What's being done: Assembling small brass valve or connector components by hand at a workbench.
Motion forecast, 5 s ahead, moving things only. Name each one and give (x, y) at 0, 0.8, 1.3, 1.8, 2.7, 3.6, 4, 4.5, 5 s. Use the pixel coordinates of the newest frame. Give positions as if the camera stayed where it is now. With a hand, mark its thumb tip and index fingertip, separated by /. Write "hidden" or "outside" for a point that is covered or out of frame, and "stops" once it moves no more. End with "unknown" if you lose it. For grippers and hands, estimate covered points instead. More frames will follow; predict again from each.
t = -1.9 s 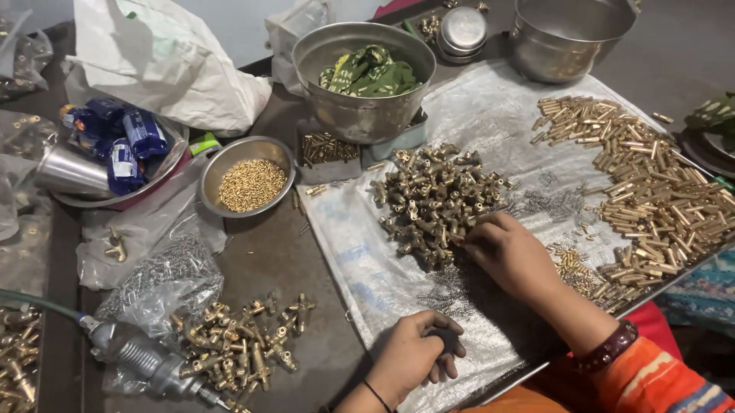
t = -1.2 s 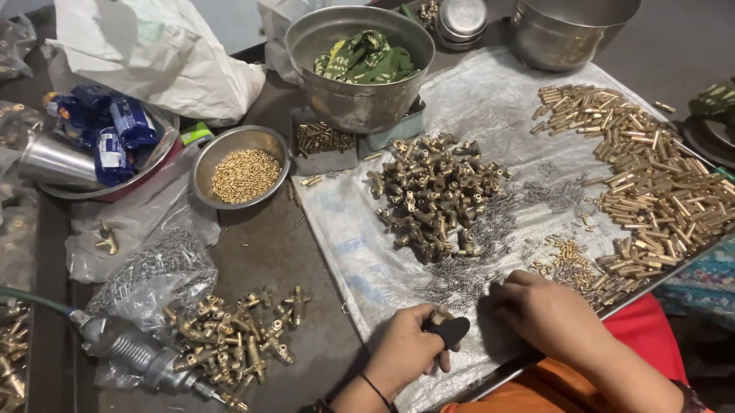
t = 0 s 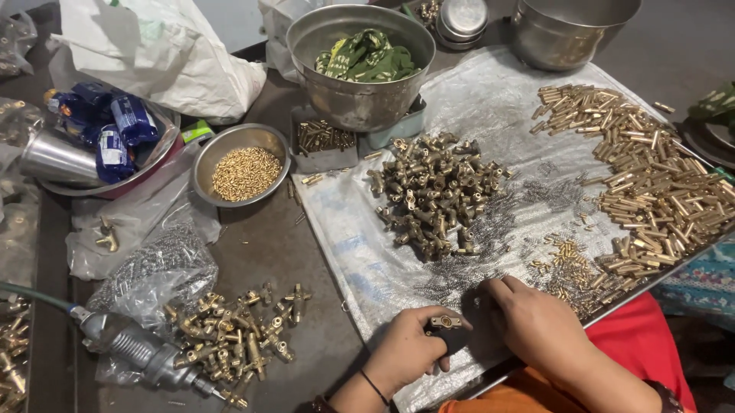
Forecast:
left hand: (458, 336)/(469, 328) (445, 350)/(458, 330) (450, 341)/(463, 330) (446, 344)/(458, 322) (445, 342)/(461, 325) (441, 347)/(458, 323) (446, 350)/(463, 333) stops
right hand: (487, 309)/(489, 291) (469, 337)/(456, 326) (618, 249)/(629, 240) (474, 307)/(463, 296) (499, 314)/(482, 292) (483, 331)/(479, 314) (460, 334)/(459, 319) (513, 289)/(525, 277) (519, 281)/(519, 268)

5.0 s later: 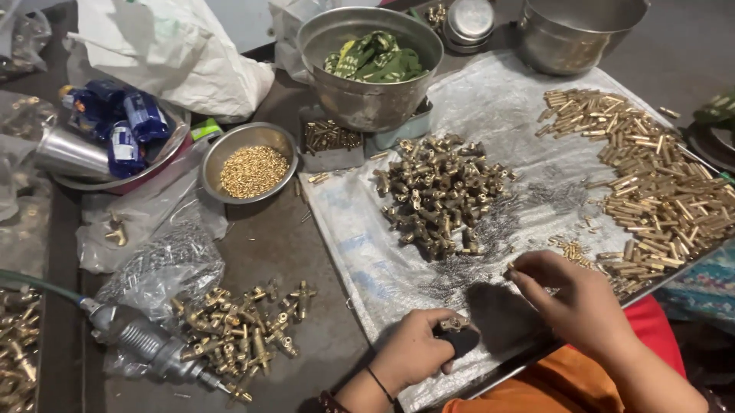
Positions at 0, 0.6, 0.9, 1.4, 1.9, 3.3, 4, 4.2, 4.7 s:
brass valve body: (454, 325) (447, 329) (447, 321) (440, 352) (439, 341) (439, 341) (438, 347) (436, 347) (427, 331)
tiny brass pin: (510, 268) (456, 320) hidden hidden hidden hidden hidden hidden hidden
tiny brass pin: hidden hidden hidden hidden hidden (500, 288) (503, 291) (496, 295) (438, 312)
left hand: (451, 348)/(468, 328) (447, 351)/(464, 335) (455, 346)/(459, 345) (451, 318)/(459, 344) (444, 310)/(456, 341) (443, 317)/(457, 332) (442, 325)/(460, 328) (444, 320)/(459, 331) (421, 286)/(437, 317)
right hand: (519, 280)/(518, 267) (469, 315)/(466, 321) (467, 329)/(465, 315) (519, 256)/(518, 246) (543, 267)/(542, 260) (510, 285)/(501, 284) (517, 294)/(503, 282) (506, 301)/(496, 291) (453, 323)/(449, 311)

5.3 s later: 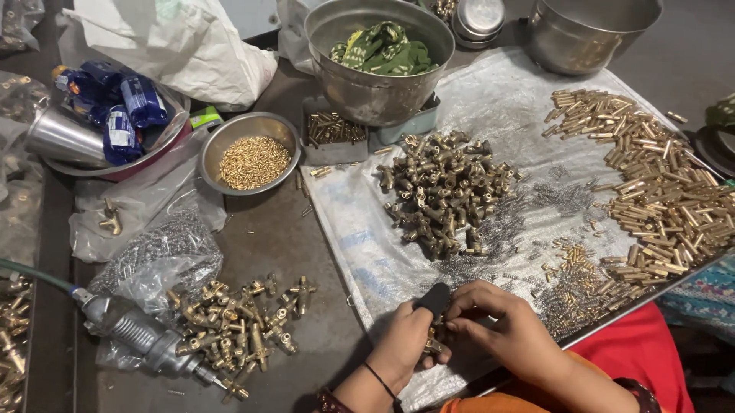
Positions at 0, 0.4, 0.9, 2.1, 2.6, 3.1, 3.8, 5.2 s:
brass valve body: (435, 335) (437, 335) (435, 330) (427, 313) hidden hidden (443, 367) hidden
brass valve body: (473, 241) (473, 241) (473, 241) (449, 303) (447, 312) (442, 326) (453, 331) (449, 330)
left hand: (430, 309)/(444, 311) (434, 312)/(454, 313) (429, 305)/(448, 309) (446, 332)/(459, 295) (463, 332)/(455, 312) (456, 341)/(467, 314) (468, 338)/(478, 335) (458, 349)/(471, 337)
right hand: (457, 327)/(456, 318) (456, 328)/(459, 313) (456, 326)/(457, 315) (480, 270)/(476, 258) (506, 277)/(499, 262) (467, 324)/(466, 310) (623, 264)/(628, 251) (474, 322)/(463, 319)

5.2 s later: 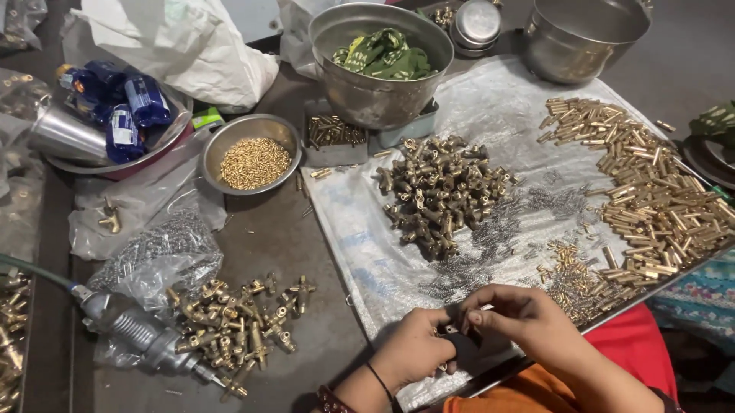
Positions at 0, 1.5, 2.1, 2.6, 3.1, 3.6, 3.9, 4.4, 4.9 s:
brass valve body: (449, 328) (443, 332) (442, 332) (432, 321) (431, 325) hidden hidden hidden hidden
left hand: (458, 346)/(471, 336) (449, 306)/(459, 331) (443, 305)/(454, 327) (424, 298)/(442, 313) (427, 303)/(442, 312) (396, 303)/(403, 284) (281, 288)/(262, 269) (390, 261)/(383, 223) (403, 264)/(403, 219)
right hand: (474, 319)/(463, 317) (525, 259)/(529, 247) (505, 266)/(501, 251) (457, 324)/(450, 308) (455, 329)/(450, 312) (461, 329)/(465, 314) (479, 320)/(482, 308) (480, 321)/(478, 308) (477, 323)/(478, 317)

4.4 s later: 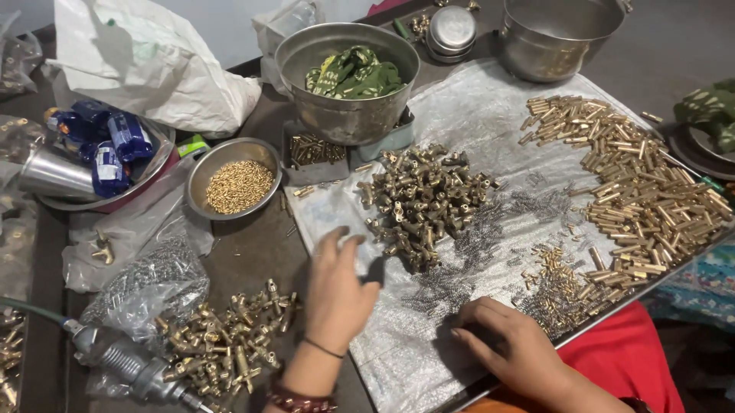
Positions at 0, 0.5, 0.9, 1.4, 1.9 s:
brass valve bodies: (385, 237) (385, 237) (383, 242) (386, 255) (386, 272)
left hand: (369, 278)/(360, 240) (384, 279)/(383, 234) (382, 283)/(382, 253) (393, 282)/(392, 263) (408, 285)/(414, 253)

